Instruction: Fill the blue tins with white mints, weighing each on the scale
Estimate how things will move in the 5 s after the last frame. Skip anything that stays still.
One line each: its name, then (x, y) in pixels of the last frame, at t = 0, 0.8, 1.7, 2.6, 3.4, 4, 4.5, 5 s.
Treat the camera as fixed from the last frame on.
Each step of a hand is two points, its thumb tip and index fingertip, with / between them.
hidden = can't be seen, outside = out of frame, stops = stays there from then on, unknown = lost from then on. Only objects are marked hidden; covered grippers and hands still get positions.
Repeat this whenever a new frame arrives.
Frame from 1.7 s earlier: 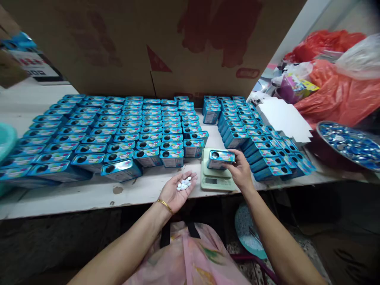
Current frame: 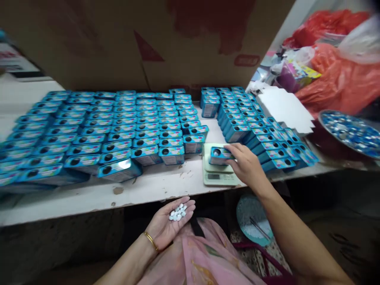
blue mint tin: (221, 156) (147, 164) stops
blue mint tin: (239, 133) (239, 129) (227, 156) (225, 155) (198, 166) (207, 161) (224, 151) (225, 152)
handful of white mints: (178, 212) (152, 201) (171, 200) (174, 198) (183, 176) (189, 173) (182, 180) (184, 210)
left hand: (173, 206)/(179, 200) (144, 195)/(151, 186) (166, 192)/(171, 185) (169, 190)/(174, 184) (179, 169)/(184, 165) (181, 167)/(183, 165) (174, 174)/(178, 170) (181, 199)/(186, 194)
right hand: (220, 160)/(216, 148) (230, 134)/(227, 130) (240, 152)/(236, 145) (220, 164)/(224, 146) (190, 184)/(177, 178) (203, 173)/(189, 167) (220, 156)/(222, 147) (185, 217)/(180, 205)

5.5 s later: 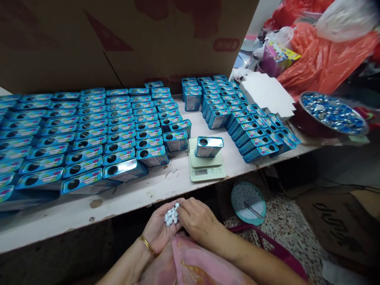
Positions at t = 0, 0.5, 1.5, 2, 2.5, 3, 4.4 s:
blue mint tin: (208, 146) (207, 147) (191, 163) (192, 159) (206, 148) (204, 150) (197, 158)
handful of white mints: (172, 215) (171, 191) (168, 178) (167, 178) (168, 178) (168, 181) (150, 209)
left hand: (169, 206)/(173, 203) (163, 185)/(167, 179) (158, 172)/(163, 166) (158, 173)/(162, 167) (158, 173)/(163, 167) (158, 176)/(163, 170) (141, 204)/(145, 197)
right hand: (172, 222)/(170, 218) (201, 154)/(203, 140) (194, 169)/(182, 158) (192, 170)/(186, 158) (201, 156)/(203, 145) (194, 156)/(190, 148) (187, 168)/(182, 154)

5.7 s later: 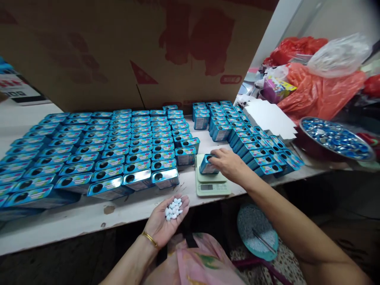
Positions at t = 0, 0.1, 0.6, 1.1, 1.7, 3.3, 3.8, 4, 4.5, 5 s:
blue mint tin: (210, 164) (211, 166) (215, 165) (215, 164) (192, 177) (215, 164) (215, 164) (215, 164) (209, 172) (208, 178)
handful of white mints: (173, 209) (174, 210) (172, 214) (175, 208) (183, 190) hidden hidden hidden hidden hidden
left hand: (167, 201)/(171, 196) (168, 201)/(172, 197) (165, 205)/(169, 200) (167, 200)/(172, 195) (177, 185)/(185, 180) unknown
right hand: (205, 167)/(201, 164) (205, 168)/(200, 161) (227, 167)/(226, 156) (212, 172)/(213, 158) (189, 198)/(175, 195) (241, 198)/(239, 192) (232, 187)/(229, 181) (218, 176)/(225, 161) (207, 180)/(205, 167) (213, 184)/(202, 173)

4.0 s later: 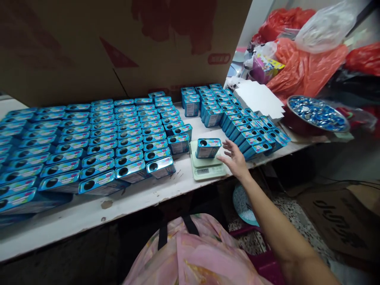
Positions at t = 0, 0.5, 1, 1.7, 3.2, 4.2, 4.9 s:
blue mint tin: (208, 147) (202, 155) (202, 162) (211, 151) (193, 173) (131, 183) (131, 183)
blue mint tin: (214, 118) (214, 118) (214, 118) (214, 118) (214, 118) (210, 121) (207, 147)
handful of white mints: hidden hidden hidden (187, 175) (151, 215) (143, 209) (161, 208)
right hand: (212, 159)/(217, 143) (201, 162)/(197, 150) (207, 166)/(196, 157) (206, 159)/(207, 148) (182, 182)/(173, 171) (206, 122)/(204, 123) (222, 142)/(218, 137)

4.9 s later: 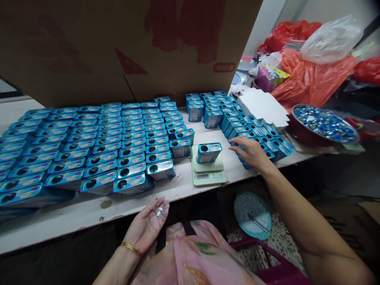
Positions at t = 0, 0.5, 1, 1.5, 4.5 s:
handful of white mints: (159, 211) (167, 209) (167, 208) (181, 187) (121, 202)
left hand: (150, 206)/(154, 199) (156, 204)/(161, 197) (158, 203)/(163, 198) (171, 181)/(179, 179) (126, 193)/(125, 193)
right hand: (223, 148)/(220, 143) (223, 154)/(222, 142) (213, 155)/(214, 139) (204, 158)/(205, 145) (190, 172)/(183, 168)

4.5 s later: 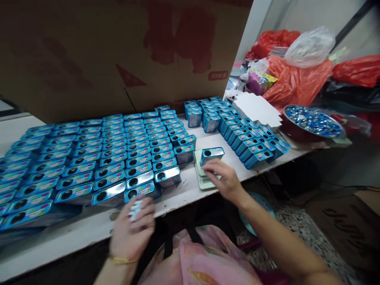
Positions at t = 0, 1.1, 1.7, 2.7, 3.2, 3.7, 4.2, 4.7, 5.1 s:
handful of white mints: (135, 210) (197, 204) (188, 211) (193, 213) (190, 214) (191, 214) (194, 212) (194, 212) (189, 206)
left hand: (139, 201)/(139, 201) (188, 198)/(191, 196) (180, 203)/(184, 201) (186, 204)/(190, 204) (183, 205)/(187, 204) (184, 205)/(188, 203) (187, 204)/(191, 203) (187, 204)/(191, 203) (182, 199)/(185, 197)
right hand: (198, 175)/(192, 172) (198, 197)/(190, 195) (205, 152)/(202, 152) (214, 177)/(209, 177) (204, 152)/(199, 150) (212, 148)/(207, 146) unknown

